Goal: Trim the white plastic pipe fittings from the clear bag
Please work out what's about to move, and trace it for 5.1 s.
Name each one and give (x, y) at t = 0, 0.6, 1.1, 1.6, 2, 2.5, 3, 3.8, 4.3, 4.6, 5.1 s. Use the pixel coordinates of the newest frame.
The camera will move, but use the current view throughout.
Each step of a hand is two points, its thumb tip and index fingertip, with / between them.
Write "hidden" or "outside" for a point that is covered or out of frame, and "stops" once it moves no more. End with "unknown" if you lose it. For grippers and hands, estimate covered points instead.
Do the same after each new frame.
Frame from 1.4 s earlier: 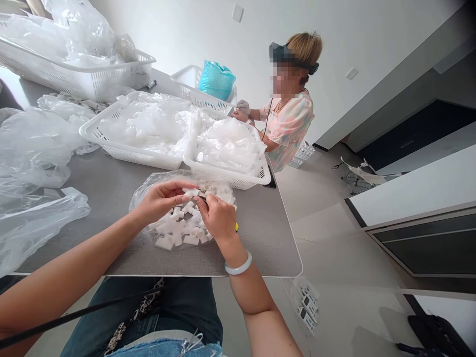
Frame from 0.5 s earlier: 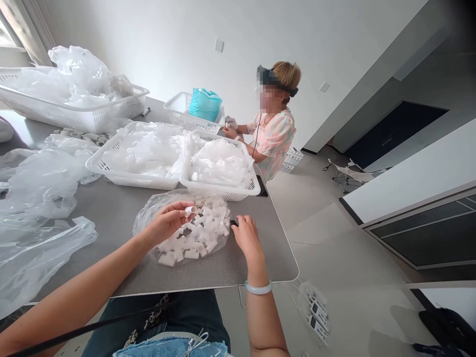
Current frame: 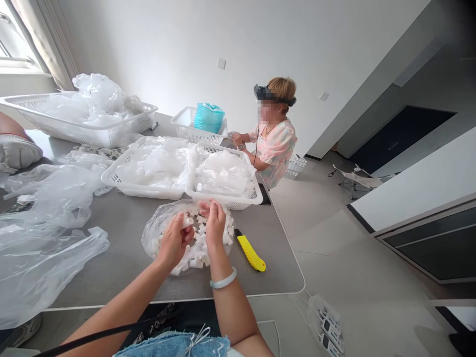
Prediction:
white plastic pipe fitting: (187, 221) (192, 222) (188, 221) (186, 213) (183, 218) (180, 215) (185, 224) (184, 225) (180, 225) (179, 227) (185, 215)
left hand: (188, 211)/(187, 223) (191, 212)/(193, 216) (187, 210)/(190, 217) (187, 210)/(187, 198) (188, 222)/(187, 217) (183, 216)/(184, 214) (187, 227)/(188, 222) (187, 229)/(186, 222) (180, 229)/(183, 224) (178, 231)/(178, 228) (164, 209)/(168, 210)
right hand: (205, 205)/(195, 199) (204, 208)/(197, 202) (190, 231)/(181, 224) (201, 227)/(194, 217) (200, 240)/(183, 244) (209, 223)/(198, 219) (190, 223)/(184, 219) (192, 224)/(187, 224) (190, 228)/(186, 212) (179, 233)/(174, 218) (178, 217)/(180, 208)

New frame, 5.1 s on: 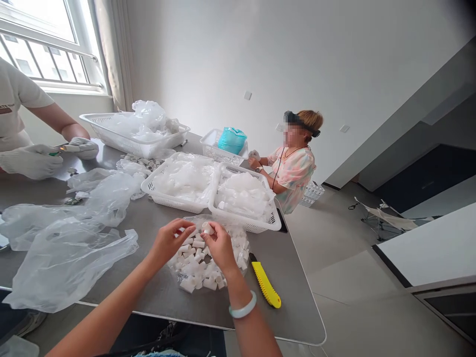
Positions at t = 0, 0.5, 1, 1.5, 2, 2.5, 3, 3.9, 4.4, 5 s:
white plastic pipe fitting: (207, 229) (207, 191) (207, 158) (225, 169) (235, 171) hidden hidden hidden hidden hidden
left hand: (192, 220)/(193, 222) (195, 176)/(192, 175) (202, 161)/(199, 155) (197, 170)/(190, 175) (198, 162)/(192, 168) (189, 236)/(186, 216) (218, 217)/(198, 218) unknown
right hand: (201, 229)/(202, 221) (189, 177)/(192, 173) (204, 156)/(203, 158) (229, 160)/(226, 165) (238, 162)/(232, 170) (220, 197)/(218, 185) (223, 211)/(227, 193) unknown

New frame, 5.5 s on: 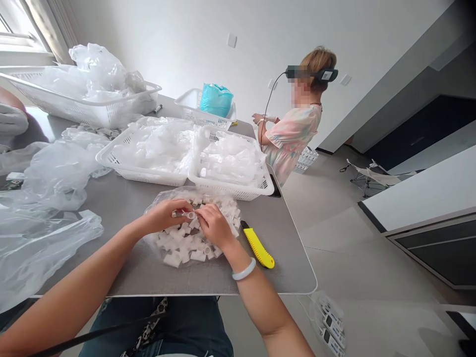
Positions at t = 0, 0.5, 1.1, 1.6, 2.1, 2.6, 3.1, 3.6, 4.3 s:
white plastic pipe fitting: (190, 214) (193, 212) (197, 211) (196, 208) (193, 207) (194, 211) (191, 204) (193, 208) (191, 209)
left hand: (187, 218)/(191, 215) (190, 215)/(193, 213) (190, 212)/(200, 210) (193, 210)/(196, 206) (189, 207)/(194, 206) (195, 213)/(196, 210) (191, 204)/(194, 199) (195, 209)/(196, 208) (193, 211)/(194, 204)
right hand: (199, 216)/(190, 214) (206, 217)/(191, 217) (191, 224)/(178, 231) (207, 222)/(197, 230) (209, 214)/(199, 214) (206, 220)/(195, 227) (202, 227)/(190, 231) (195, 229)/(185, 232) (186, 238)/(178, 242)

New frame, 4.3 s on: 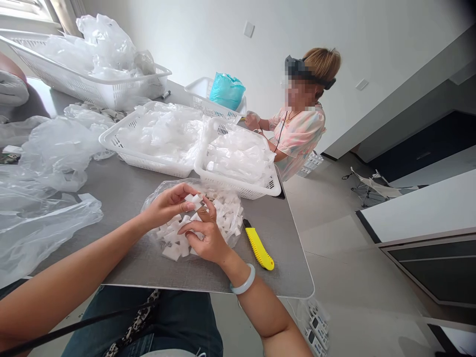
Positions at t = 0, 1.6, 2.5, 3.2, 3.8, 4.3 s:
left hand: (197, 204)/(199, 197) (200, 209)/(200, 209) (200, 206)/(202, 203) stops
right hand: (186, 231)/(178, 234) (212, 214)/(195, 207) (208, 210)/(203, 208) (199, 218)/(189, 207) (212, 209)/(202, 211) (210, 208)/(203, 207)

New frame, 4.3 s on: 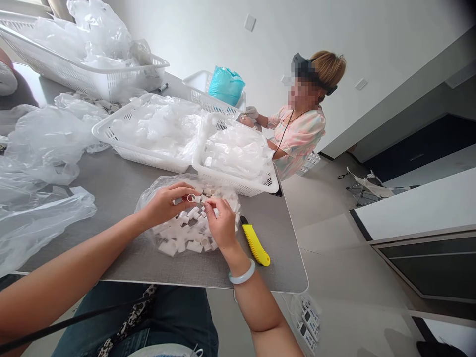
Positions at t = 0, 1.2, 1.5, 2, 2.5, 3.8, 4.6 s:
right hand: (208, 204)/(200, 203) (208, 209)/(196, 213) (207, 210)/(196, 214) (207, 211)/(195, 218) (199, 217)/(185, 224) (205, 208)/(194, 206) (197, 209)/(193, 198)

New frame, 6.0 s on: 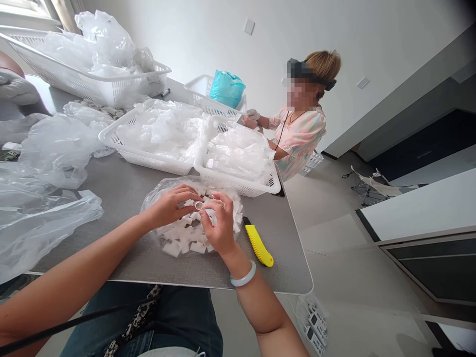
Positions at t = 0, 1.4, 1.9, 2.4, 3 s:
right hand: (202, 212)/(199, 207) (198, 213)/(194, 211) (190, 218)/(187, 220) (203, 205)/(194, 209) (209, 212)/(195, 215)

